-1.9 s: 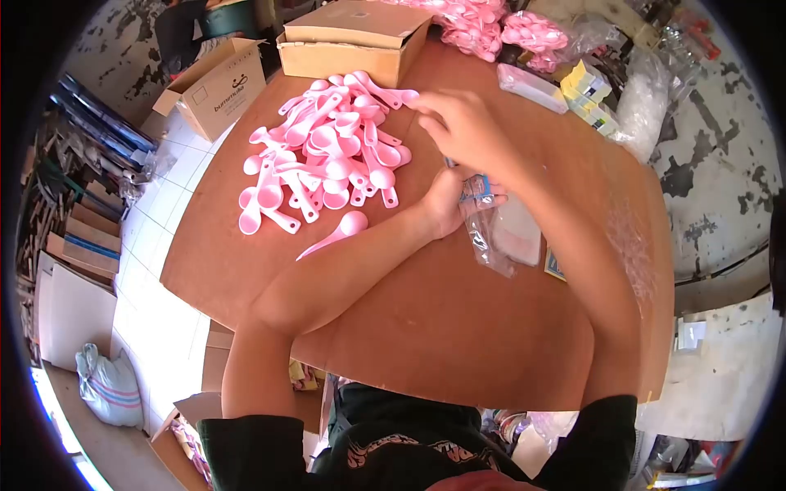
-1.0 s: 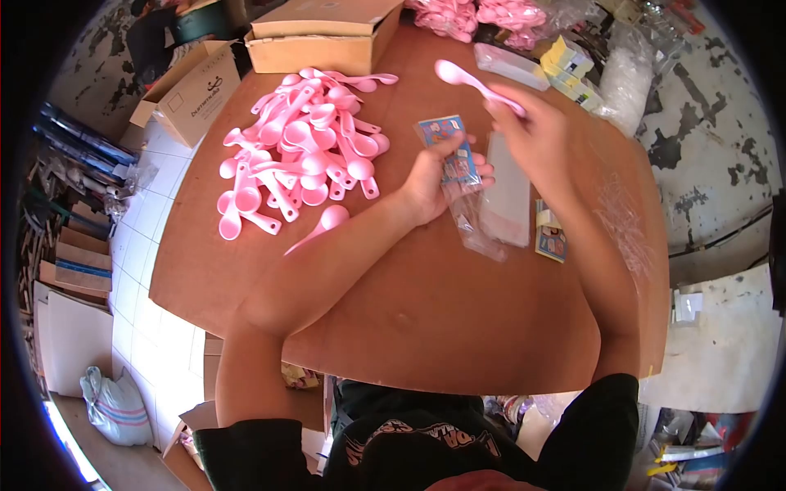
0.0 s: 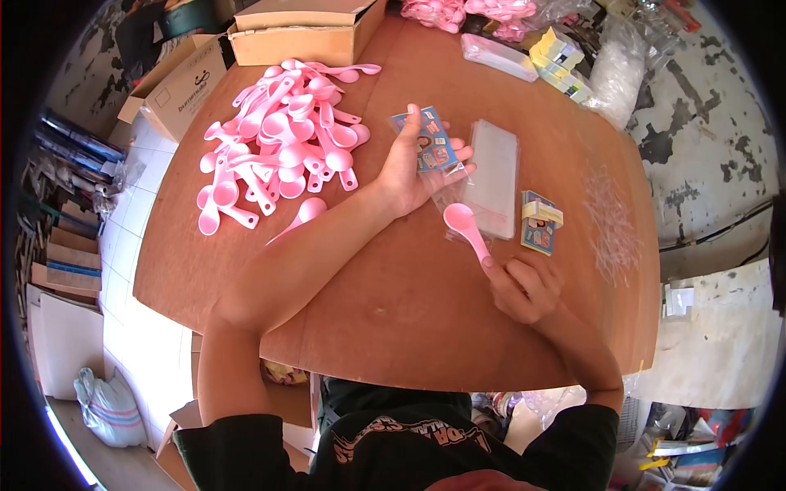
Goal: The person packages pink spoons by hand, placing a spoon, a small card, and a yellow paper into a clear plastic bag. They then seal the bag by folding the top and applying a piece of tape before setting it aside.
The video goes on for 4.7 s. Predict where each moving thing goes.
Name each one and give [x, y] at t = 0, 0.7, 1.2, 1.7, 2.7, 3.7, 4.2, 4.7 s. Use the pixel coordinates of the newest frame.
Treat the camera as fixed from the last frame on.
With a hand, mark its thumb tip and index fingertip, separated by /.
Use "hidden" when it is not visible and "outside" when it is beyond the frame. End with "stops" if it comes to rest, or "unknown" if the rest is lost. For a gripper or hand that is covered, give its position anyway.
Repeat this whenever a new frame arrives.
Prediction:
pink plastic spoon: [473, 236] [452, 254] [476, 253] [467, 246] [496, 238] [500, 236] [500, 231] [567, 220]
clear plastic bag: [440, 176] [467, 189] [478, 202] [445, 158] [459, 179] [481, 206] [478, 208] [508, 184]
blue printed card with yellow back: [427, 140] [451, 147] [464, 159] [427, 127] [446, 145] [460, 176] [458, 177] [482, 227]
left hand: [406, 105]/[448, 129] [418, 105]/[474, 132] [445, 116]/[490, 147] [409, 85]/[448, 114] [424, 104]/[462, 132] [449, 134]/[483, 171] [449, 136]/[479, 169] [462, 136]/[492, 167]
right hand: [500, 269]/[487, 260] [488, 274]/[485, 262] [495, 265]/[500, 253] [499, 272]/[499, 262] [513, 269]/[524, 266] [516, 268]/[521, 273] [517, 262]/[522, 261] [582, 252]/[592, 241]

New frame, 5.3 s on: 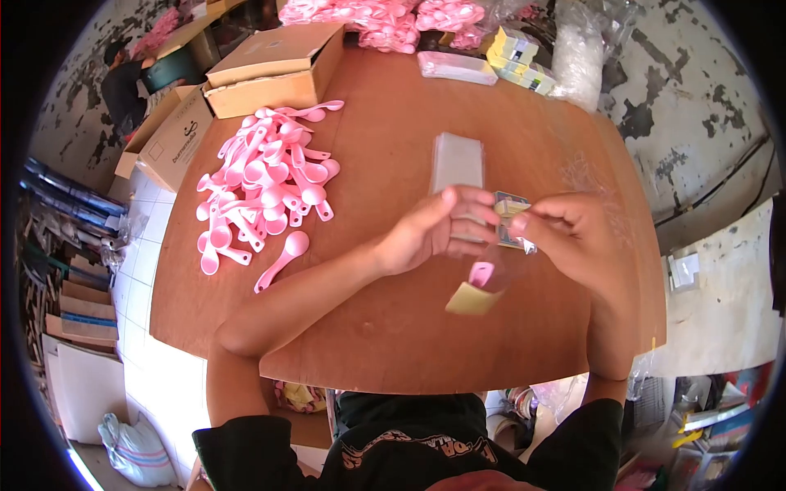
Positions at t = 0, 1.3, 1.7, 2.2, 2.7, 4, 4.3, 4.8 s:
pink plastic spoon: [479, 277] [466, 303] [464, 288] [468, 299] [464, 299] [498, 279] [578, 263] [486, 251]
clear plastic bag: [485, 270] [464, 312] [470, 301] [467, 310] [470, 310] [507, 279] [593, 269] [499, 256]
blue printed card with yellow back: [473, 300] [444, 335] [456, 325] [452, 334] [449, 334] [497, 305] [493, 297] [488, 287]
left hand: [450, 187]/[492, 201] [473, 284]/[486, 270] [476, 269]/[489, 258] [463, 276]/[484, 267] [473, 280]/[497, 258] [473, 246]/[489, 218] [479, 257]/[496, 222] [490, 280]/[501, 254]
right hand: [522, 223]/[521, 223] [497, 252]/[504, 252] [498, 246]/[500, 244] [493, 257]/[499, 254] [506, 239]/[509, 241] [546, 263]/[548, 253] [615, 250]/[620, 248] [548, 220]/[532, 221]

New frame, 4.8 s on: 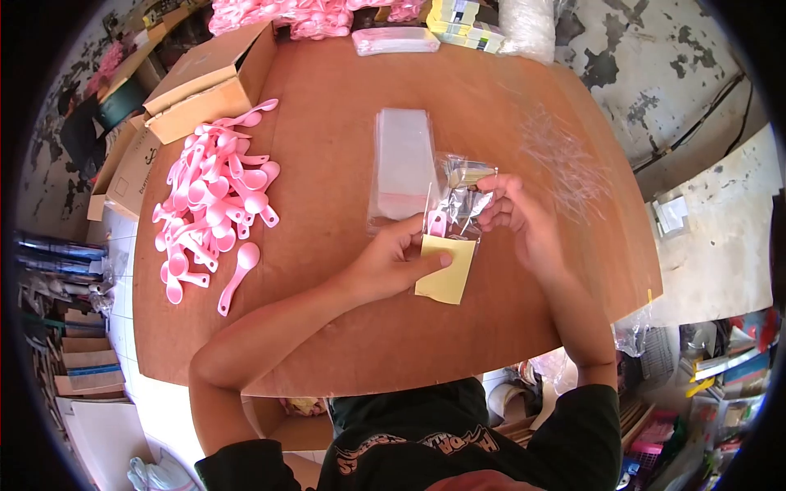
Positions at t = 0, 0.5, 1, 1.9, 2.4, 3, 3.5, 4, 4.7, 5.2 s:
pink plastic spoon: [437, 230] [430, 227] [428, 228] [423, 227] [422, 218] [428, 214] [429, 217] [430, 221] hidden hidden
clear plastic bag: [453, 233] [445, 239] [444, 253] [435, 258] [430, 250] [450, 242] [449, 249] [448, 257] [285, 405] hidden
blue printed card with yellow back: [446, 269] [441, 272] [443, 269] [434, 270] [429, 262] [450, 255] [448, 263] [446, 271] [286, 407] hidden
left hand: [448, 260]/[457, 229] [421, 213]/[435, 209] [415, 212]/[429, 207] [412, 218]/[423, 214] [414, 213]/[420, 196] [438, 234]/[428, 189] unknown
right hand: [502, 184]/[485, 187] [465, 220]/[459, 219] [470, 214]/[460, 206] [477, 231]/[461, 227] [457, 235]/[457, 220] [460, 225]/[459, 219] [564, 181]/[557, 178] [552, 189]/[545, 188] [552, 174]/[542, 167] [456, 190]/[452, 182]

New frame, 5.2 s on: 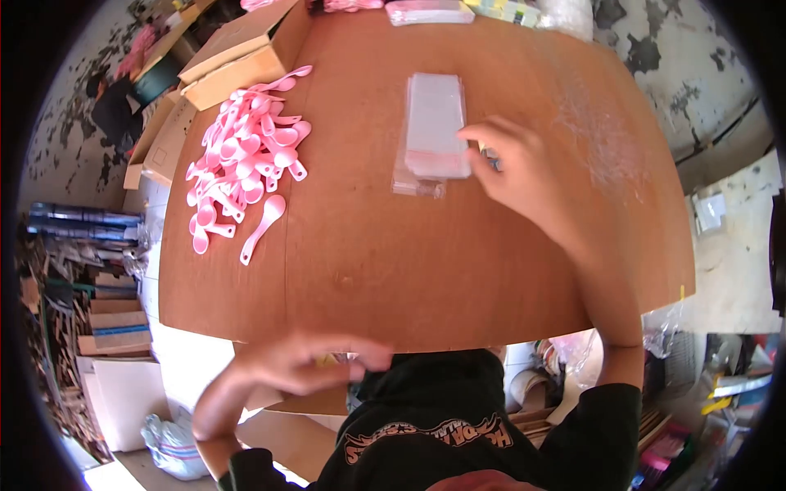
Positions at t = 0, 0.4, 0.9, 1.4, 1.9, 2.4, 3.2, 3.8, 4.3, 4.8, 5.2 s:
clear plastic bag: hidden [427, 121] [420, 125] [412, 103] [417, 116] [426, 143] [427, 173] [449, 190] [433, 196] [440, 202] [440, 202]
blue printed card with yellow back: hidden hidden hidden hidden [491, 155] [493, 152] [482, 147] [486, 149] [466, 170] [462, 180] [458, 175]
left hand: [357, 370]/[388, 351] [379, 113]/[381, 103] [385, 152]/[406, 119] [409, 162]/[420, 114] [420, 138]/[412, 125] [417, 134]/[426, 138] [445, 174]/[450, 133] [452, 180]/[449, 126] [452, 171]/[439, 114] [448, 185]/[451, 128] [449, 195]/[458, 182]
right hand: [479, 143]/[474, 135] [423, 158]/[429, 150] [433, 137]/[435, 135] [443, 98]/[443, 97] [499, 173]/[505, 162] [535, 143]/[535, 134] [516, 136]/[514, 129] [527, 135]/[521, 132] [503, 148]/[497, 148] stops

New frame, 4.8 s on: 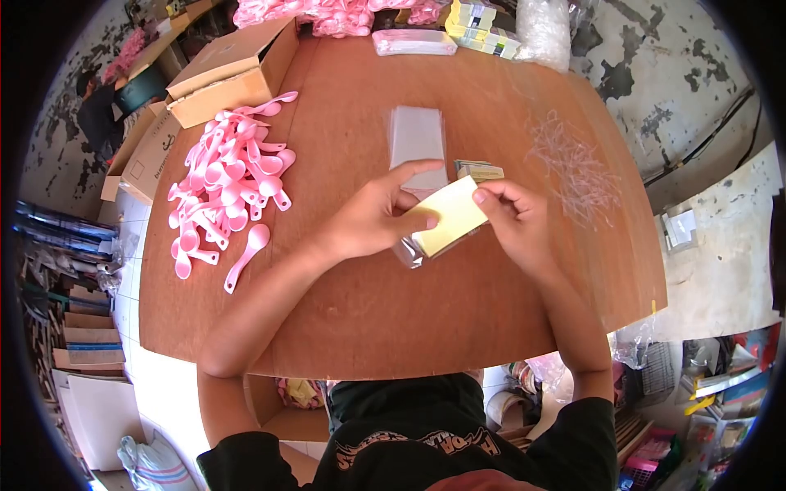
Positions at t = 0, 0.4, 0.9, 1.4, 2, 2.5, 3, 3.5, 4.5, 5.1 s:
pink plastic spoon: [279, 98] [279, 98] [279, 98] [279, 98] [279, 98] [266, 104] [290, 93] [486, 158] [416, 213] [407, 176]
clear plastic bag: [424, 237] [424, 237] [391, 257] [446, 185] [381, 184] [380, 193] [382, 186] [381, 186] [382, 180] [385, 167]
blue printed card with yellow back: [445, 216] [441, 212] [393, 254] [417, 186] [364, 151] [360, 159] [366, 146] [366, 154] [363, 154] [364, 148]
left hand: [432, 221]/[436, 166] [434, 231]/[441, 218] [433, 233]/[443, 214] [427, 196]/[433, 162] [386, 142]/[394, 147] [381, 145]/[401, 141] [395, 158]/[406, 149] [374, 140]/[389, 148] [348, 131]/[387, 146] [342, 126]/[396, 139]
right hand: [480, 190]/[475, 188] [484, 190]/[477, 183] [443, 236]/[429, 222] [448, 228]/[443, 189] [368, 279]/[351, 267] [270, 94]/[258, 90] [298, 89]/[284, 87] [468, 158]/[437, 106] [439, 243]/[429, 235] [414, 201]/[404, 194]

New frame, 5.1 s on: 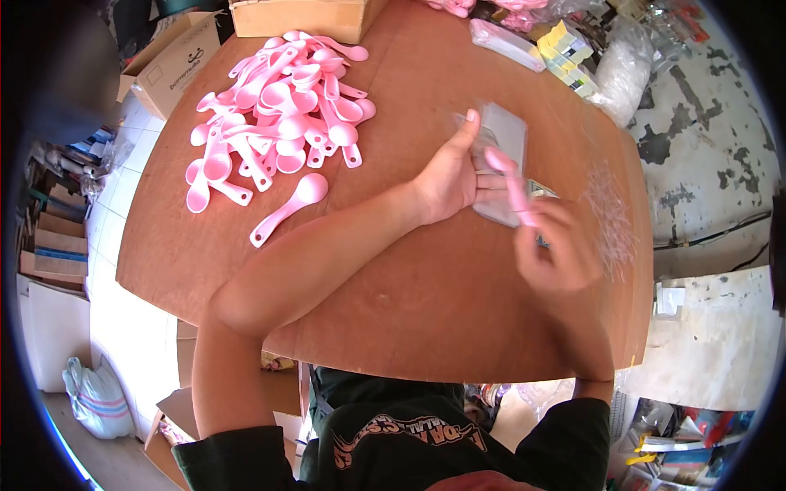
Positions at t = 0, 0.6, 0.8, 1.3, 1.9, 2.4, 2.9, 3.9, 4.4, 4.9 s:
pink plastic spoon: [513, 187] [521, 264] [516, 243] [507, 263] [506, 258] [505, 255] [504, 255] [505, 258] [507, 255] [529, 247]
clear plastic bag: [489, 166] [517, 265] [502, 259] [492, 278] [499, 270] [494, 269] [492, 271] [493, 273] [494, 270] [530, 246]
blue printed card with yellow back: [474, 137] [499, 292] [488, 279] [476, 295] [478, 292] [475, 289] [474, 290] [475, 291] [475, 290] [515, 280]
left hand: [470, 107]/[502, 141] [512, 141]/[551, 184] [545, 219]/[554, 215] [526, 246]/[532, 236] [527, 246]/[548, 218] [520, 243]/[541, 216] [523, 245]/[539, 216] [522, 246]/[542, 218] [523, 241]/[541, 216] [547, 215]/[550, 189]
right hand: [531, 219]/[536, 213] [573, 193]/[563, 190] [551, 207]/[543, 202] [542, 227]/[543, 226] [601, 193]/[598, 192] [628, 258]/[629, 244] outside/[663, 468] [625, 484]/[633, 465] [614, 200]/[611, 202] [571, 215]/[564, 206]

